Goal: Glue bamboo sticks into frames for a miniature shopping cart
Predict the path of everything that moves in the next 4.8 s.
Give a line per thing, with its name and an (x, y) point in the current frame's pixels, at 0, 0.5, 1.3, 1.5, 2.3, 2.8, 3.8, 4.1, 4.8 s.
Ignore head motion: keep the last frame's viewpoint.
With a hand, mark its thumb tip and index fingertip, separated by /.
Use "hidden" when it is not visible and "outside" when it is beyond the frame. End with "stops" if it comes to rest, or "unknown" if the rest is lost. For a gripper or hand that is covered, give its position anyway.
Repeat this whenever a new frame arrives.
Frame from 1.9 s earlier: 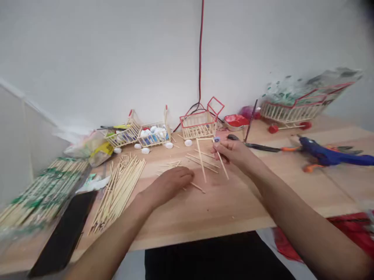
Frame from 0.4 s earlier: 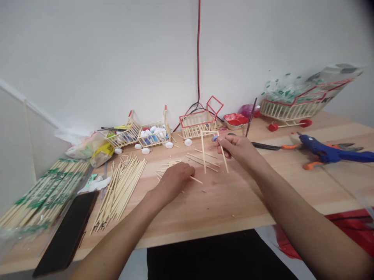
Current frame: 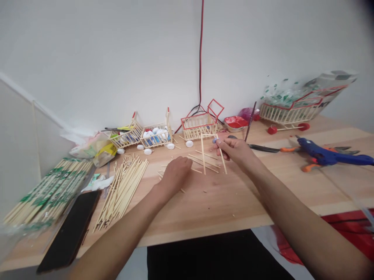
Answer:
U-shaped bamboo stick frame: (213, 149) (215, 149) (215, 148) (216, 149) (216, 148) (216, 148) (219, 145) (221, 144) (215, 157)
short bamboo stick: (180, 188) (204, 201) (195, 209) (200, 197) (193, 194) (202, 180) (215, 170) (214, 168) (202, 181)
left hand: (185, 169)/(188, 172) (207, 195)/(203, 194) (189, 193)/(201, 188) (194, 187)/(199, 187) (184, 186)/(195, 183) (191, 176)/(195, 181) (209, 164)/(213, 168) (206, 164)/(211, 166) (192, 177)/(200, 173)
right hand: (215, 140)/(216, 151) (217, 139)/(217, 149) (218, 138)/(217, 146) (218, 138)/(218, 148) (219, 138)/(218, 148) (219, 138)/(218, 146) (222, 136)/(222, 144) (224, 134)/(223, 143) (216, 145)/(219, 156)

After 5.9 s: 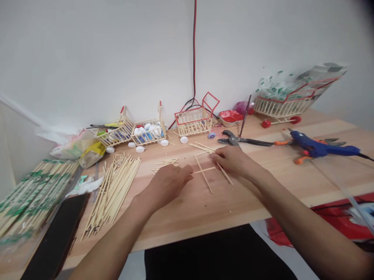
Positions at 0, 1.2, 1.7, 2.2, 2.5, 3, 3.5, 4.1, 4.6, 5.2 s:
short bamboo stick: (202, 170) (219, 191) (222, 191) (222, 191) (222, 192) (222, 191) (221, 190) (221, 190) (220, 190) (218, 192)
left hand: (190, 177)/(187, 176) (208, 195)/(203, 203) (209, 197)/(205, 205) (209, 197)/(205, 205) (208, 197)/(204, 205) (211, 194)/(204, 203) (209, 193)/(203, 202) (208, 194)/(204, 201) (208, 194)/(205, 201) (210, 197)/(204, 199)
right hand: (211, 156)/(220, 165) (240, 179)/(237, 184) (239, 183)/(237, 186) (240, 183)/(237, 185) (240, 183)/(236, 185) (240, 183)/(237, 185) (240, 184)/(236, 185) (238, 186)/(233, 184) (236, 186)/(231, 185) (234, 186)/(231, 187)

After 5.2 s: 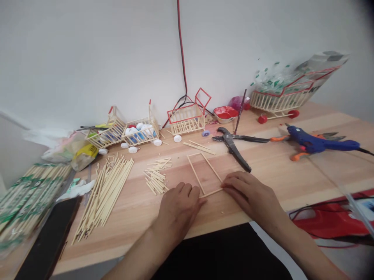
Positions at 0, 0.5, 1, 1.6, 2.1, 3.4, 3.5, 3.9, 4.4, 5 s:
short bamboo stick: (210, 193) (211, 194) (212, 193) (212, 192) (213, 192) (210, 194) (210, 194) (209, 191) (216, 188) (216, 185)
left hand: (202, 198)/(195, 200) (201, 197)/(200, 203) (200, 196)/(200, 202) (200, 196)/(199, 203) (201, 194)/(201, 197) (130, 178)/(133, 179) (115, 179)/(115, 172) (141, 182)/(145, 176) (215, 191)/(214, 190) (209, 188)/(211, 193)
right hand: (227, 187)/(223, 187) (226, 186)/(224, 188) (226, 186)/(224, 188) (228, 185)/(225, 187) (231, 183)/(226, 184) (228, 187)/(228, 188) (227, 187)/(227, 189) (228, 187)/(229, 190) (231, 185)/(231, 190) (230, 183)/(226, 184)

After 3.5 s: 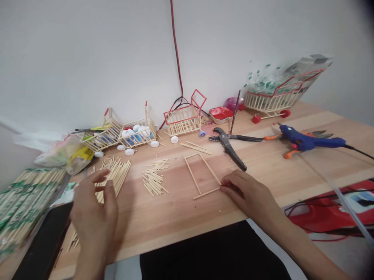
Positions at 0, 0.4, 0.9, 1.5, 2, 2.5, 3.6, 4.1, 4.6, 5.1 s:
short bamboo stick: (207, 193) (206, 190) (213, 187) (213, 184) (211, 185) (212, 185) (211, 182) (210, 181) (212, 186) (205, 192)
blue hot glue gun: (301, 140) (301, 140) (301, 140) (301, 140) (301, 140) (301, 140) (299, 139) (295, 149) (289, 163) (281, 183)
left hand: (111, 182)/(112, 175) (138, 184)/(142, 177) (212, 191)/(211, 189) (206, 187)/(209, 193) (207, 190)/(208, 194) (208, 190)/(207, 194) (206, 186)/(209, 191) (206, 186)/(209, 188) (208, 190)/(208, 193) (203, 172)/(208, 168)
right hand: (224, 186)/(224, 188) (225, 186)/(225, 189) (228, 184)/(228, 188) (227, 181)/(222, 183) (224, 176)/(224, 182) (222, 174)/(225, 183) (311, 143)/(311, 133) unknown

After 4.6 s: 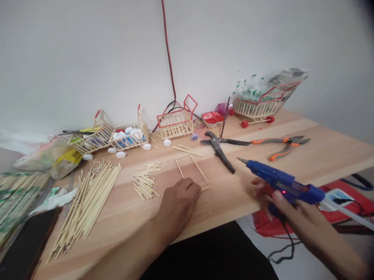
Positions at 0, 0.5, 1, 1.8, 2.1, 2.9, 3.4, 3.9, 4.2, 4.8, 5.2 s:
U-shaped bamboo stick frame: (192, 168) (195, 175) (193, 175) (179, 176) (177, 173) stops
short bamboo stick: (203, 189) (195, 195) stops
blue hot glue gun: (272, 166) (264, 185) (258, 181) (233, 169) (224, 167) (219, 167) stops
left hand: (198, 193)/(199, 196) (194, 175)/(199, 171) (202, 171)/(203, 175) (178, 157)/(181, 157) stops

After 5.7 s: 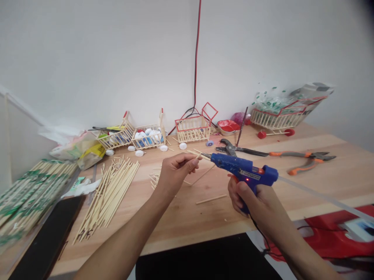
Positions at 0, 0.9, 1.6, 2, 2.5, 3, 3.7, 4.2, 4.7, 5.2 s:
U-shaped bamboo stick frame: (198, 173) (198, 174) (197, 174) (197, 175) (197, 176) (197, 176) (198, 182) (198, 186) (198, 184) (194, 174)
blue hot glue gun: (244, 170) (245, 171) (248, 172) (248, 171) (249, 171) (248, 171) (249, 170) (264, 159) (295, 145) (336, 143)
left hand: (200, 160)/(201, 159) (199, 160)/(201, 159) (200, 160)/(201, 159) (200, 161)/(201, 160) (200, 160)/(202, 160) (200, 160)/(201, 159) (201, 161)/(202, 162) (201, 162)/(203, 167) (199, 160)/(203, 161) (192, 155)/(192, 152)
right hand: (233, 177)/(239, 196) (235, 180)/(239, 197) (234, 182)/(240, 197) (235, 181)/(243, 199) (236, 179)/(244, 200) (235, 180)/(244, 199) (237, 180)/(245, 200) (250, 167)/(243, 181) (274, 158)/(277, 153) (324, 153)/(329, 144)

